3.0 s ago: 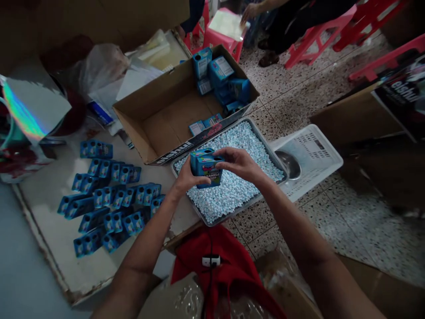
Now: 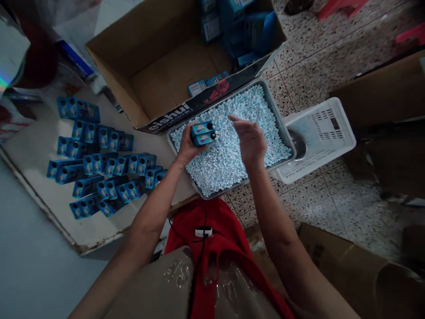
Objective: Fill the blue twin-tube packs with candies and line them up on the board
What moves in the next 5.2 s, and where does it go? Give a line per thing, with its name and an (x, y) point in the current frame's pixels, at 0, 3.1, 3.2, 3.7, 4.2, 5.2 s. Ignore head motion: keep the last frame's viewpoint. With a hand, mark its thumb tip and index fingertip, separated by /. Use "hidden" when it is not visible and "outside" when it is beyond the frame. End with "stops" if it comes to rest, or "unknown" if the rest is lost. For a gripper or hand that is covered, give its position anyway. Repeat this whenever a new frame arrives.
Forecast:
blue twin-tube pack: (203, 134) (196, 142) (195, 144) (203, 141) (211, 147) (196, 142)
left hand: (210, 148)/(197, 126) (198, 154)/(192, 134) (197, 154)/(194, 134) (209, 153)/(200, 132) (216, 164)/(207, 133) (196, 150)/(196, 132)
right hand: (250, 125)/(235, 128) (239, 124)/(227, 130) (237, 122)/(223, 129) (237, 126)/(218, 126) (208, 159)/(211, 140) (222, 123)/(222, 128)

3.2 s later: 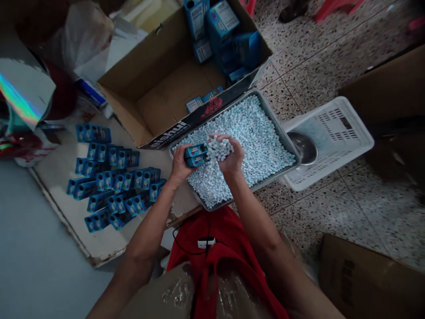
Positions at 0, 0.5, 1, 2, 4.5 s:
blue twin-tube pack: (197, 156) (205, 153) (212, 160) (197, 157) (106, 231)
blue twin-tube pack: hidden hidden hidden (204, 99) (193, 106)
left hand: (198, 166)/(194, 148) (210, 165)/(200, 145) (215, 176)/(206, 147) (197, 163)/(195, 146) (188, 114)/(185, 101)
right hand: (231, 136)/(219, 143) (228, 142)/(211, 143) (209, 171)/(210, 153) (220, 135)/(221, 139) (214, 102)/(210, 96)

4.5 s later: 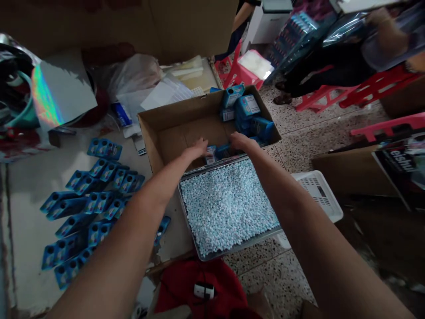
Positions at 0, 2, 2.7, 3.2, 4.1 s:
blue twin-tube pack: (216, 152) (229, 193) (221, 213) (241, 210) (186, 219)
left hand: (209, 156)/(208, 144) (220, 196)/(221, 181) (223, 224)/(224, 183) (245, 222)/(227, 191) (188, 219)/(181, 207)

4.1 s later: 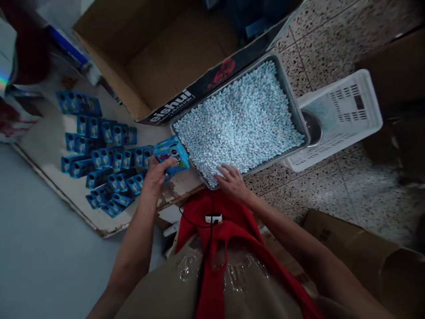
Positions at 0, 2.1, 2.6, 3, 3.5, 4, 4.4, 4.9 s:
blue twin-tube pack: (171, 156) (223, 131) (214, 129) (216, 129) (220, 132) (224, 129) (200, 134) (205, 135)
left hand: (177, 157)/(169, 149) (226, 150)/(221, 117) (222, 146)/(210, 125) (222, 145)/(212, 122) (225, 146)/(216, 121) (226, 143)/(215, 119) (207, 145)/(194, 127) (208, 147)/(200, 127)

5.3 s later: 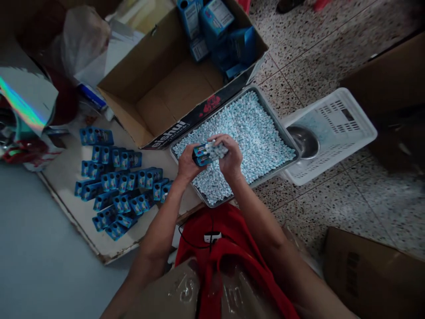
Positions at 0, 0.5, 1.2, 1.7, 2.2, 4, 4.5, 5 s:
blue twin-tube pack: (203, 154) (197, 157) (201, 161) (207, 157) (211, 150) hidden hidden hidden
blue candy pack: (242, 46) (242, 46) (242, 46) (242, 46) (242, 46) (242, 46) (233, 48) (246, 44)
blue candy pack: (190, 17) (190, 17) (190, 17) (190, 17) (190, 17) (190, 17) (190, 17) (178, 6)
handful of pale candies: hidden hidden (231, 140) (225, 151) hidden hidden hidden hidden
left hand: (207, 164)/(202, 148) (205, 165)/(193, 148) (205, 170)/(195, 152) (204, 162)/(205, 148) (214, 162)/(204, 145) unknown
right hand: (224, 138)/(214, 148) (237, 150)/(231, 150) (223, 143)/(229, 138) (231, 139)/(224, 143) (232, 148)/(230, 143) (209, 96)/(212, 95) (235, 55)/(239, 38) (248, 38)/(259, 14)

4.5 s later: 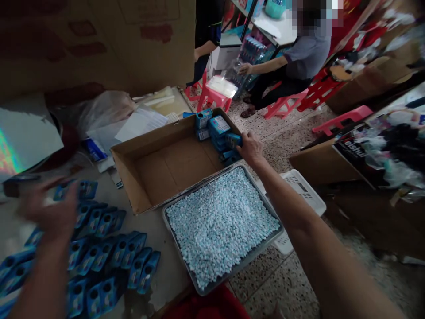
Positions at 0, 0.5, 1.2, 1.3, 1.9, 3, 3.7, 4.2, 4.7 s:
blue candy pack: (234, 141) (245, 148) (234, 196) (232, 198) (227, 214) (238, 266) (219, 250) (213, 249) (189, 237)
blue candy pack: (203, 118) (200, 115) (199, 192) (197, 196) (206, 210) (225, 269) (210, 242) (206, 241) (187, 226)
right hand: (237, 147)/(239, 139) (251, 147)/(257, 138) (244, 195)/(243, 190) (243, 198)/(245, 200) (235, 223)/(238, 223) unknown

